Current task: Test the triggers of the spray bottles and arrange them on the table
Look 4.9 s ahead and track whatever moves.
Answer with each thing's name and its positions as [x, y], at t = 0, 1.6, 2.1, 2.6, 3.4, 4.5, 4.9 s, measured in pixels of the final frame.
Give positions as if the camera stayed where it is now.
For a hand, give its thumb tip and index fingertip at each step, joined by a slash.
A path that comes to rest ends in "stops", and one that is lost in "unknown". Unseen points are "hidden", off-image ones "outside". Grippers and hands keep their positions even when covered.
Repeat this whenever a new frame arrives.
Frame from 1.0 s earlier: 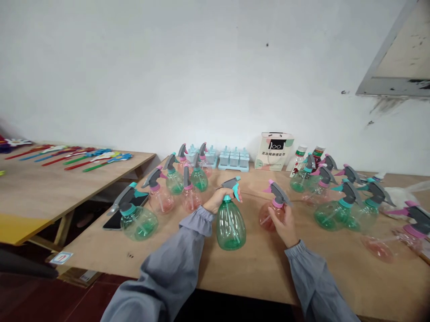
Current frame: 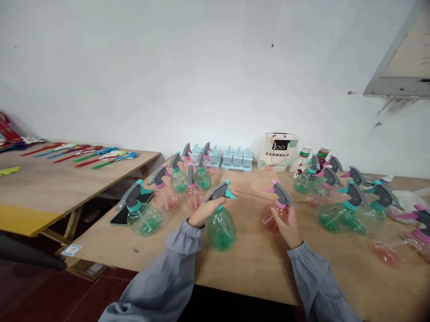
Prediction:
green spray bottle with teal trigger: [221, 224] [181, 216] stops
pink spray bottle with pink trigger: [275, 212] [251, 226] [234, 230] [234, 230] [236, 226] [233, 217] [230, 203]
green spray bottle with teal trigger: [338, 214] [338, 214] [310, 213] [287, 213] [281, 214] stops
left hand: [226, 200]/[228, 199] [265, 217]/[254, 193] [240, 204]/[249, 195] [237, 204]/[245, 199] [238, 201]/[248, 196] [238, 197]/[241, 193] [242, 191]/[233, 179]
right hand: [271, 208]/[277, 202] [253, 232]/[256, 216] unknown

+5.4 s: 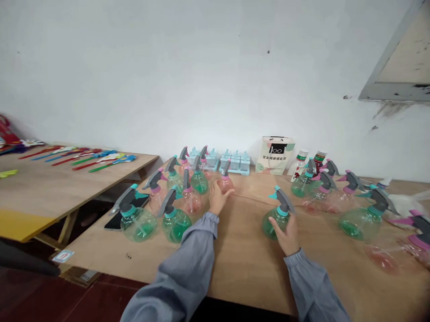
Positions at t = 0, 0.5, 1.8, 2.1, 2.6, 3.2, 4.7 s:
pink spray bottle with pink trigger: [225, 182] [223, 167] stops
green spray bottle with teal trigger: [276, 220] [269, 221] [237, 229] [234, 230] [236, 228] [237, 230] [219, 181]
pink spray bottle with pink trigger: [317, 196] [317, 196] [315, 197] [288, 208] [276, 215] stops
left hand: [232, 190]/[219, 180] [231, 172]/[218, 165] [244, 211]/[254, 201] [239, 207]/[245, 202] [240, 206]/[245, 202] [242, 208]/[251, 203] [228, 164]/[221, 163]
right hand: [270, 217]/[280, 209] [268, 221]/[272, 212] [307, 187]/[321, 189] [281, 204]/[291, 203] [270, 212]/[279, 207] stops

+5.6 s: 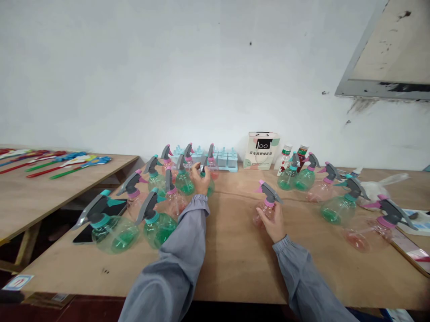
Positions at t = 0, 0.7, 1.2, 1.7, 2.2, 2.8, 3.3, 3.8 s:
pink spray bottle with pink trigger: [265, 211] [250, 215] [228, 223] [226, 232] [225, 234] [229, 232] [228, 233] [220, 221]
green spray bottle with teal trigger: [288, 176] [288, 176] [287, 177] [280, 186] [272, 217] stops
left hand: [205, 167]/[200, 163] [266, 211]/[247, 180] [234, 200]/[232, 191] [234, 204]/[240, 195] [230, 206]/[241, 200] [231, 205]/[238, 200] [229, 204]/[236, 203] [224, 197]/[226, 195]
right hand: [258, 207]/[266, 203] [243, 218]/[249, 205] [291, 172]/[299, 172] [278, 181]/[283, 181] [271, 210]/[272, 206] stops

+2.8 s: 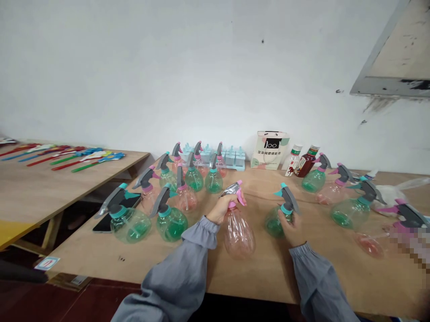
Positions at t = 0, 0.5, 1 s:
pink spray bottle with pink trigger: [238, 229] [237, 230] [228, 218]
left hand: [239, 203]/[247, 199] [238, 202]/[245, 201] [233, 195]/[235, 192]

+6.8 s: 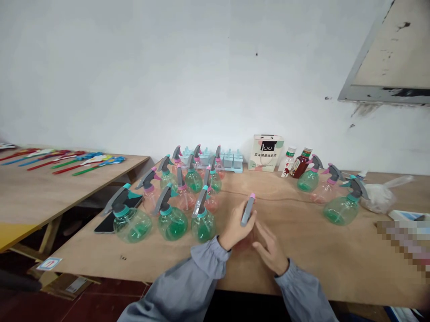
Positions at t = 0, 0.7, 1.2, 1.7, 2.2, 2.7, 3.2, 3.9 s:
pink spray bottle with pink trigger: [247, 229] [243, 241] [243, 242] [244, 240] [242, 239] [240, 225] [238, 212] [239, 177]
green spray bottle with teal trigger: [343, 207] [302, 209] [282, 210] [280, 210] [279, 211] [279, 210] [280, 211] [274, 212]
left hand: [258, 213]/[256, 199] [247, 212]/[254, 206] [246, 213]/[250, 210] [245, 211]/[247, 209] [243, 210]/[247, 210] [243, 202]/[245, 202] [255, 198]/[241, 179] [244, 181]/[234, 173]

